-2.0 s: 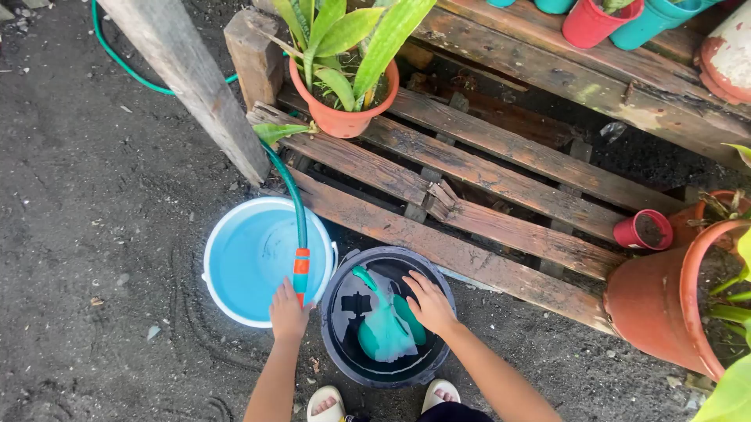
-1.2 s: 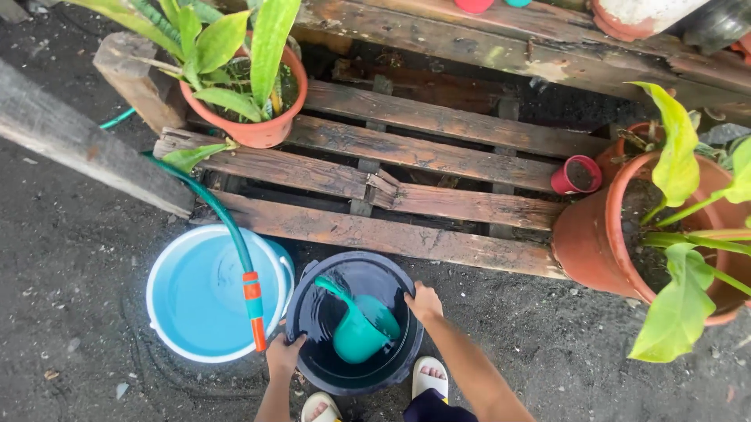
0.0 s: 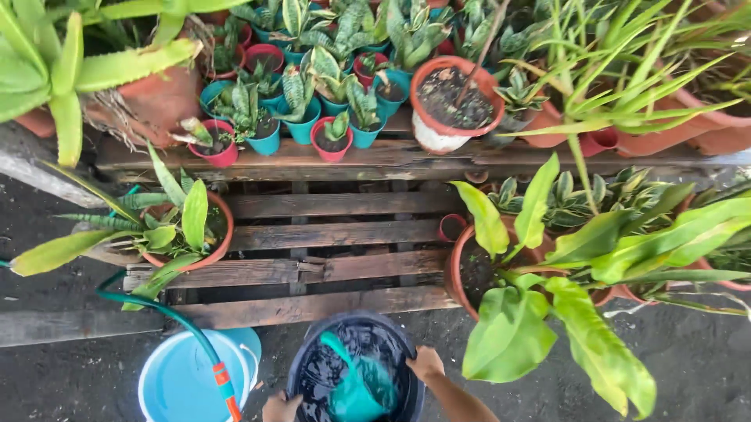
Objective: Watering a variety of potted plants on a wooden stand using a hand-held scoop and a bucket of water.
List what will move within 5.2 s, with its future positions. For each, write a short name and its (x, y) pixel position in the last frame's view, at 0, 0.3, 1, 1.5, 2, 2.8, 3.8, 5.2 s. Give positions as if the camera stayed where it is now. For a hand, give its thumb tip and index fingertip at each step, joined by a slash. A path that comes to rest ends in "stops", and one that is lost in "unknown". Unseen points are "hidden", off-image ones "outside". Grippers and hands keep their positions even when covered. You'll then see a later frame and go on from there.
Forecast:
black plastic bucket: (356, 373) (359, 325) (371, 268) (374, 271) (374, 260) (375, 248) stops
teal plastic water scoop: (356, 392) (356, 392) (356, 392) (356, 392) (356, 392) (370, 272) (376, 266) (399, 231)
left hand: (307, 391)/(291, 401) (291, 303)/(293, 327) (318, 238)/(315, 261) (325, 255)/(315, 268) (354, 288)/(338, 258) (344, 272)/(340, 243) (343, 260)/(338, 264) (419, 233)/(378, 242)
right hand: (404, 358)/(412, 355) (411, 301)/(423, 309) (421, 255)/(433, 263) (428, 257)/(436, 263) (416, 268)/(420, 259) (387, 255)/(368, 239) (385, 274)/(393, 283) (422, 267)/(416, 287)

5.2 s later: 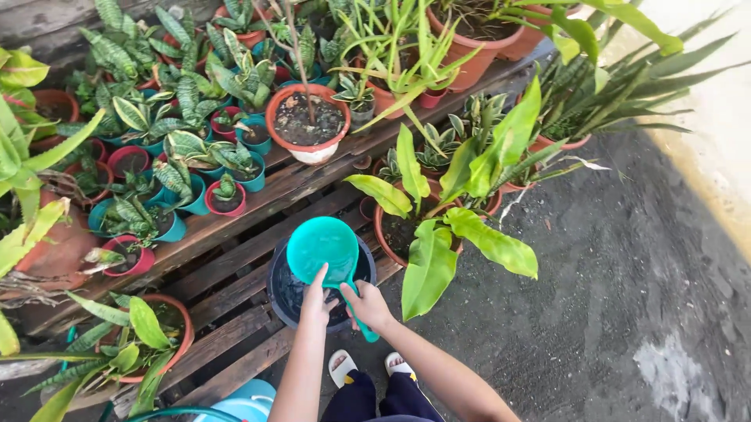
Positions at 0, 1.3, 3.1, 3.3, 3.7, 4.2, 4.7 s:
teal plastic water scoop: (324, 254) (519, 214) (570, 156) (571, 156) (561, 156) stops
left hand: (331, 258)/(310, 276) (517, 240)/(497, 227) (590, 183)/(593, 191) (593, 184)/(598, 192) (583, 184)/(582, 189) (592, 186)/(596, 195) (586, 185)/(586, 192)
right hand: (343, 285)/(347, 300) (551, 219)/(546, 204) (552, 149)/(542, 149) (571, 79)/(548, 86) (566, 134)/(554, 136) (573, 98)/(558, 101) (568, 137)/(564, 136)

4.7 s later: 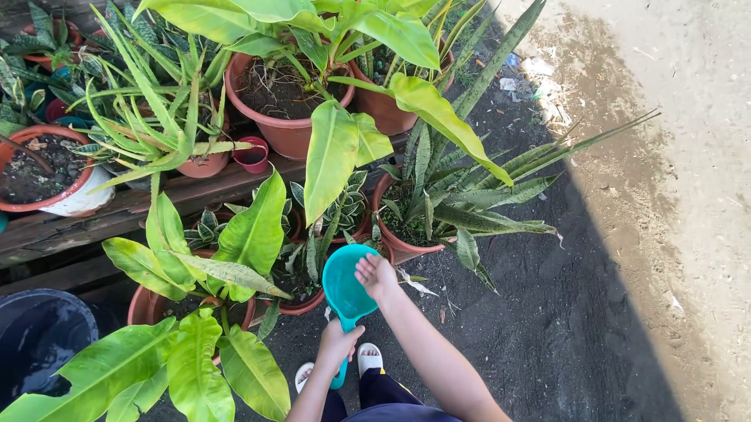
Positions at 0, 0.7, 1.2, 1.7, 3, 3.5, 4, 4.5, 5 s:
teal plastic water scoop: (352, 284) (388, 288) (387, 284) (381, 289) (391, 286) (385, 294) (345, 313) (342, 311) (370, 308)
left hand: (363, 326)/(354, 337) (389, 332)/(377, 349) (386, 330)/(374, 342) (382, 331)/(373, 343) (389, 328)/(377, 346) (384, 338)/(370, 354) (357, 350)/(350, 367) (357, 352)/(351, 376) (383, 346)/(379, 363)
right hand: (370, 255)/(366, 253) (438, 233)/(427, 221) (398, 273)/(393, 270) (417, 240)/(410, 229) (428, 257)/(428, 254) (387, 283)/(379, 277) (316, 262)/(307, 258) (350, 287)/(343, 287) (373, 252)/(366, 252)

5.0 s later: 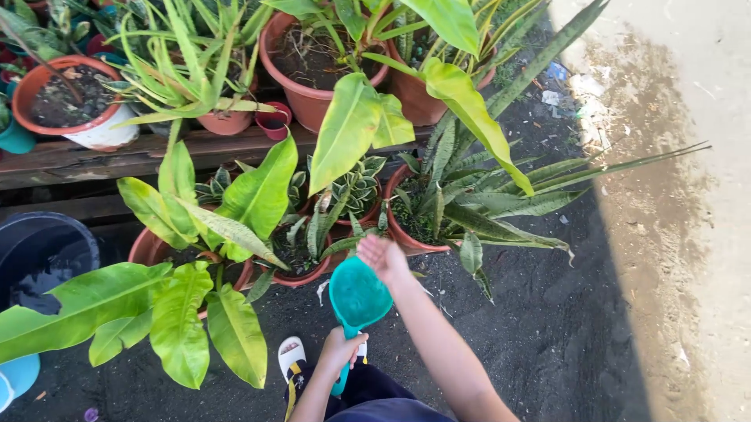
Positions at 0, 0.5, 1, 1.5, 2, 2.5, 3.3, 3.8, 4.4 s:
teal plastic water scoop: (360, 294) (352, 283) (324, 306) (286, 308) (316, 307) (319, 294) (320, 286) (328, 292) (340, 293)
left hand: (367, 335)/(358, 350) (358, 325)/(348, 346) (335, 345)/(323, 360) (289, 356)/(271, 370) (310, 350)/(294, 365) (302, 320)/(304, 345) (306, 321)/(310, 337) (309, 322)/(305, 326) (326, 317)/(328, 317)
right hand: (374, 239)/(368, 238) (378, 246)/(371, 244) (319, 245)/(306, 248) (311, 277)/(305, 274) (335, 280)/(327, 284) (389, 232)/(387, 230) (340, 285)/(350, 260) (356, 307)/(357, 268) (367, 312)/(371, 277)

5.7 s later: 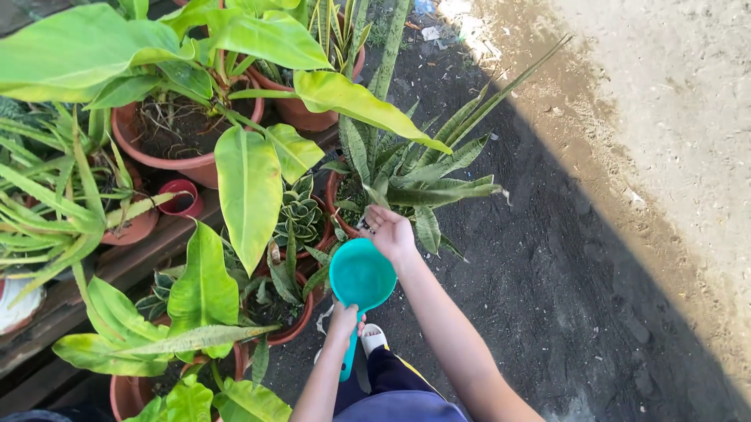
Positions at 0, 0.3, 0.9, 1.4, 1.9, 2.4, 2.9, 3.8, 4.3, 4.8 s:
teal plastic water scoop: (363, 277) (351, 282) (363, 296) (363, 289) (381, 295) (371, 283) (379, 288) (365, 276) (377, 289) (369, 290)
left hand: (354, 306)/(344, 295) (341, 312)/(340, 302) (343, 325)/(343, 307) (347, 316)/(342, 294) (359, 323)/(352, 301) (355, 310)/(354, 297) (358, 316)/(347, 290) (349, 305)/(349, 291) (354, 317)/(350, 290) (351, 315)/(352, 300)
right hand: (382, 210)/(373, 203) (370, 253)/(366, 250) (372, 290)/(373, 283) (380, 260)/(376, 255) (392, 290)/(390, 284) (395, 269)/(393, 262) (388, 287)/(386, 282) (383, 266)/(381, 262) (386, 290)/(384, 284) (414, 246)/(404, 234)

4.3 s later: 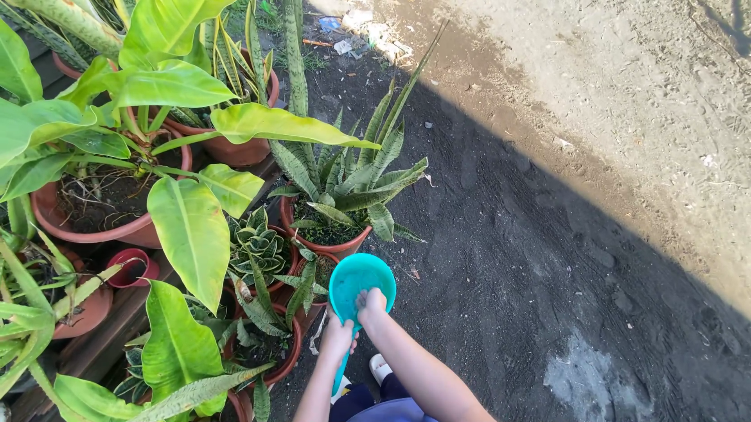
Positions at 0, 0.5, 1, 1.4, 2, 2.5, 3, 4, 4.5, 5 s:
teal plastic water scoop: (360, 291) (354, 295) (350, 290) (362, 296) (345, 286) (331, 282) (344, 290) (355, 286) (353, 290) (352, 293)
left hand: (347, 324)/(335, 301) (343, 324)/(340, 310) (338, 323)/(327, 306) (345, 326)/(328, 302) (336, 314)/(332, 301) (326, 314)/(310, 303) (331, 322)/(323, 303) (342, 321)/(326, 299) (344, 321)/(333, 302) (349, 329)/(325, 311)
right hand: (371, 292)/(368, 287) (382, 240)/(370, 232) (363, 278)/(361, 278) (370, 294)/(365, 294) (362, 235)/(354, 226) (342, 270)/(342, 275) (355, 285)/(349, 281) (367, 280)/(361, 277) (376, 213)/(363, 202) (360, 275)/(356, 273)

